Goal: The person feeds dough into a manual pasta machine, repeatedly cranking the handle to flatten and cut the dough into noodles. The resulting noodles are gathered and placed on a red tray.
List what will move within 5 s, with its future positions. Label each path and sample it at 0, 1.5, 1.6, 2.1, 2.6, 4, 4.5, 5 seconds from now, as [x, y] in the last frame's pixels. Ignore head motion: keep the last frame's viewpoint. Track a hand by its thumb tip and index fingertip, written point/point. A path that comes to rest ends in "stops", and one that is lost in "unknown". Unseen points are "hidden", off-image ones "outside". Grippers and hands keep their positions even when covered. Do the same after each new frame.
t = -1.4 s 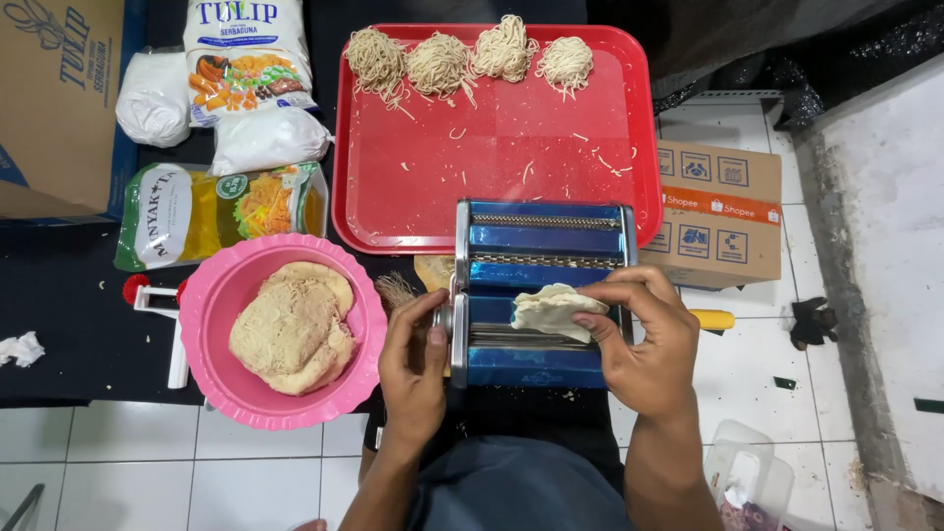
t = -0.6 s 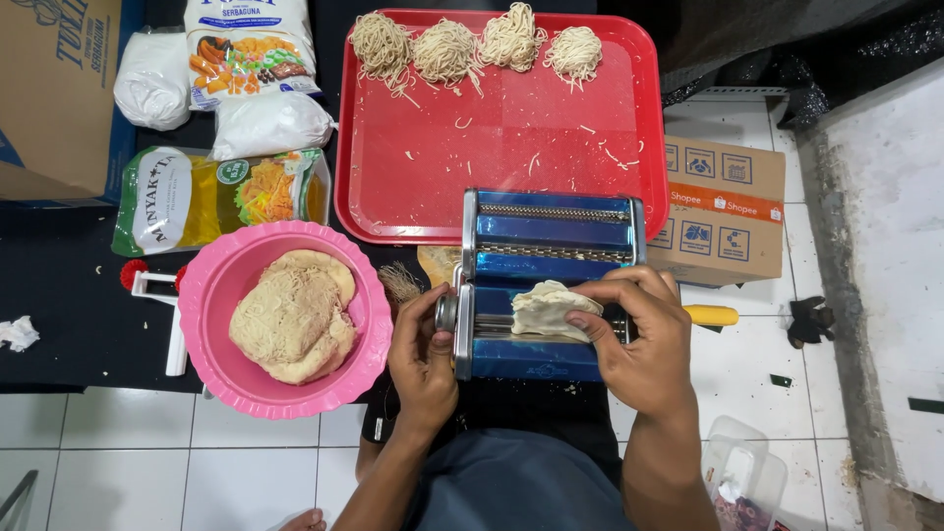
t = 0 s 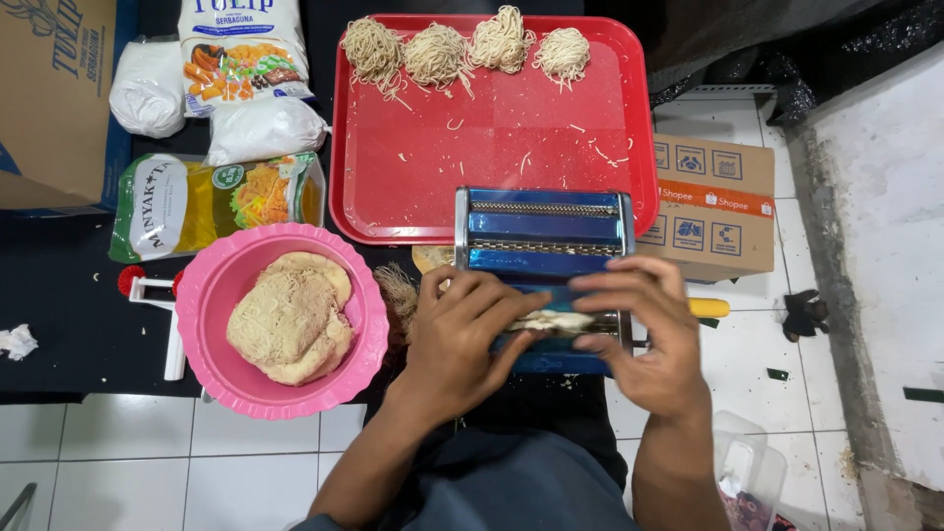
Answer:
metal crank handle with yellow grip: [706, 308] [798, 367] [794, 340] [728, 255] [660, 300] [798, 388] [738, 262] [665, 321]
left hand: [538, 326]/[545, 296] [561, 337]/[547, 292] [560, 338]/[547, 293] [568, 402]/[545, 281] [564, 387]/[538, 287] [560, 379]/[531, 282] [565, 377]/[536, 281] [560, 384]/[538, 288]
right hand: [576, 344]/[578, 304] [780, 362]/[783, 359] [774, 333]/[774, 336] [702, 264]/[724, 282] [653, 293]/[699, 312] [758, 357]/[795, 383] [764, 278]/[756, 276] [663, 342]/[676, 332]

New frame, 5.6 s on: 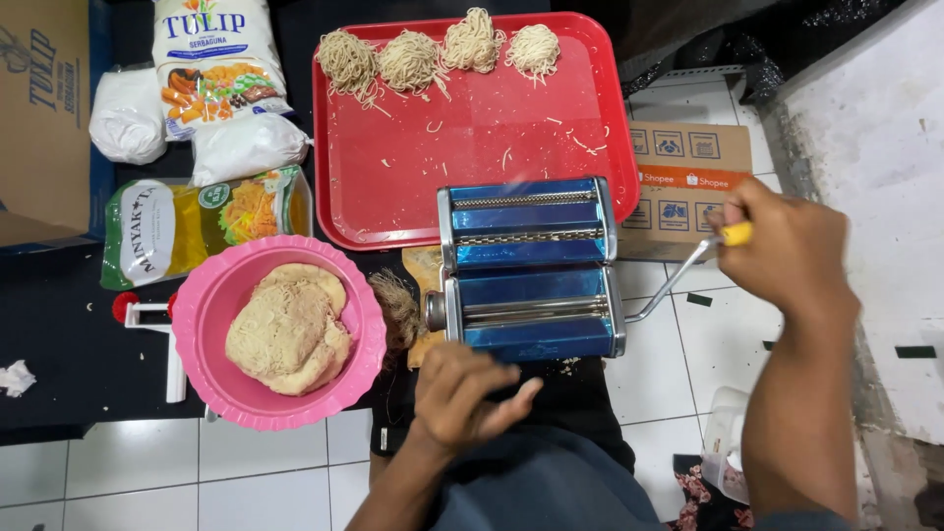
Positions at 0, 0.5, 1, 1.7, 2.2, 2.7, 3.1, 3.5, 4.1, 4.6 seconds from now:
flattened dough sheet: hidden hidden [558, 380] [550, 279] [519, 254] [503, 237] stops
metal crank handle with yellow grip: [727, 236] [662, 326] [632, 316] [632, 316] [632, 316] [632, 316] [663, 332] [774, 355] [686, 366] [679, 231]
left hand: [539, 384]/[512, 374] [528, 365]/[506, 370] [547, 379]/[530, 370] [531, 318]/[505, 307] [492, 291]/[472, 265] [428, 315]/[431, 287] [435, 319]/[431, 289] [459, 283]/[435, 232] stops
right hand: [743, 231]/[734, 226] [645, 344]/[660, 318] [546, 428]/[559, 369] [552, 232]/[540, 225] [507, 196]/[497, 182] [664, 279]/[661, 262] [673, 336]/[665, 339] [761, 377]/[773, 354] [673, 370]/[691, 390] [665, 247]/[673, 249]

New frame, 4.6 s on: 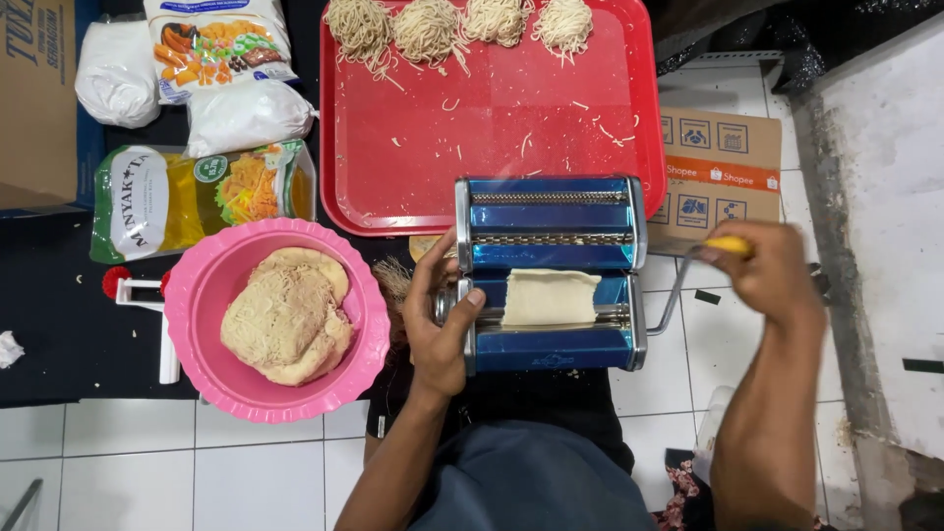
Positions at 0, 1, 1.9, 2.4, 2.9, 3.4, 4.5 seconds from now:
flattened dough sheet: [550, 298] [550, 298] hidden hidden [555, 401] [625, 412] [569, 253]
metal crank handle with yellow grip: [717, 245] [719, 415] [681, 328] [688, 337] stops
left hand: [476, 291]/[452, 233] [440, 302]/[435, 259] [523, 344]/[503, 382] [507, 353]/[507, 351] [543, 428]/[538, 419] [543, 367]/[548, 347] [518, 297]/[488, 262]
right hand: [693, 254]/[701, 258] [703, 413]/[701, 424] [668, 332]/[684, 317] [567, 373]/[574, 383] [585, 399]/[554, 390] [658, 303]/[649, 296] [553, 140]/[558, 144]

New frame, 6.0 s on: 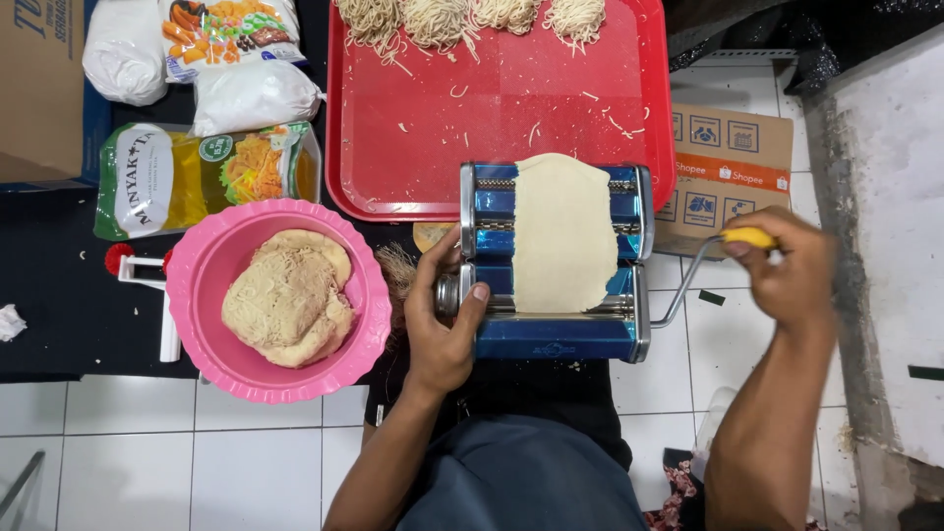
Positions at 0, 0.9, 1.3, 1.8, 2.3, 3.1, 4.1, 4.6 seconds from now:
flattened dough sheet: [562, 235] [562, 235] [562, 235] [562, 235] [562, 235] [592, 412] [608, 232] [583, 188]
metal crank handle with yellow grip: [735, 236] [693, 298] [831, 369] [738, 409] [716, 249] [822, 271] stops
left hand: [478, 285]/[458, 230] [471, 285]/[454, 232] [473, 283]/[458, 236] [469, 281]/[452, 227] [479, 357]/[454, 360] [535, 387]/[586, 382] [633, 157]/[601, 206] [593, 81]/[555, 143]
right hand: [723, 236]/[726, 231] [680, 301]/[680, 311] [818, 379]/[822, 362] [725, 419]/[727, 418] [697, 256]/[702, 260] [676, 356]/[678, 286] [569, 294]/[623, 308] [573, 277]/[629, 287]

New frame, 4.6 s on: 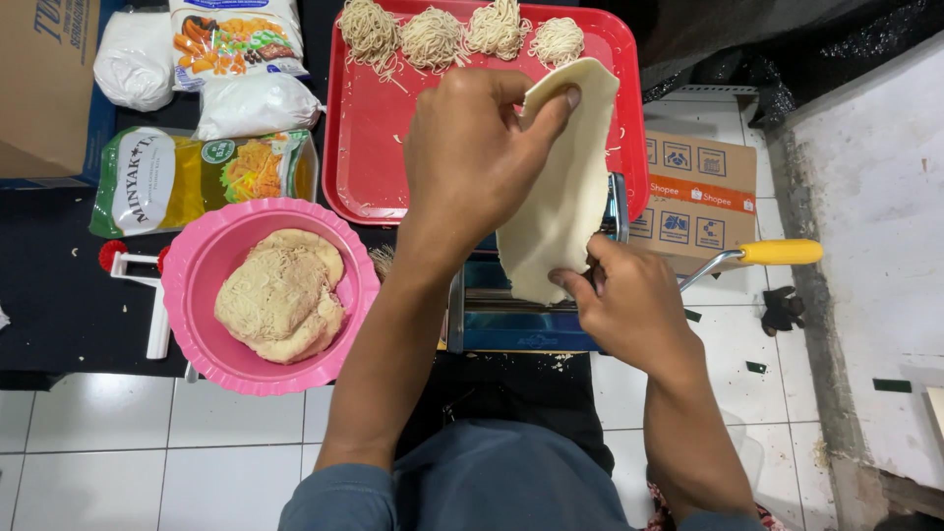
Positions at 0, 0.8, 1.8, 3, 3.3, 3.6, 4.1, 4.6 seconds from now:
flattened dough sheet: [561, 189] [520, 232] stops
metal crank handle with yellow grip: [763, 252] [732, 248] [761, 276] [665, 292] [661, 290] [662, 291] [659, 292] [679, 376]
left hand: [567, 91]/[535, 146] [484, 202]/[447, 157] [438, 300]/[430, 265] [436, 307]/[433, 267] [429, 300]/[433, 263] [429, 297]/[433, 266] [429, 306]/[429, 262] [456, 290]/[441, 234]
right hand: [554, 277]/[604, 285] [712, 240]/[728, 237] [756, 279]/[753, 264] [655, 294]/[647, 290] [655, 297]/[646, 291] [655, 297]/[646, 292] [652, 295]/[645, 293] [670, 381]/[667, 389]

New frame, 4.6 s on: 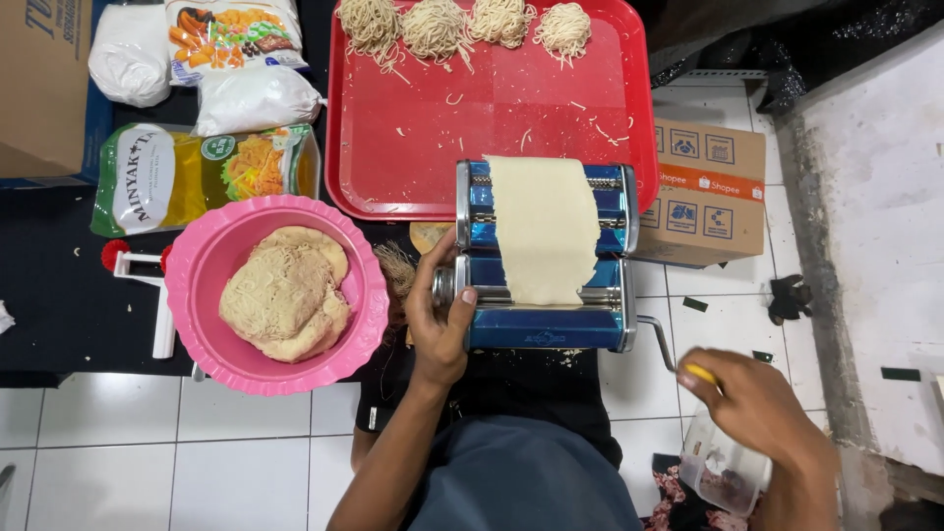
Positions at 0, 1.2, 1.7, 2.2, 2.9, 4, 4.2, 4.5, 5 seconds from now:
flattened dough sheet: [544, 230] [544, 230] [544, 230] [544, 230] [544, 230] [556, 354] [591, 348] [615, 264] [639, 142]
metal crank handle with yellow grip: [695, 372] [730, 229] [789, 388] [681, 349] [676, 300] [684, 314] [697, 308] stops
left hand: [469, 289]/[453, 231] [472, 288]/[460, 228] [468, 287]/[456, 227] [463, 286]/[455, 226] [450, 310]/[435, 266] [574, 400]/[513, 410] [609, 400]/[579, 379] [629, 265]/[598, 240] outside/[586, 29]
right hand: [683, 376]/[680, 383] [709, 240]/[711, 230] [784, 400]/[772, 392] [668, 352]/[670, 371] [662, 297]/[669, 319] [662, 312]/[659, 291] [675, 368]/[657, 334] [582, 347]/[606, 316] [571, 262]/[588, 238]

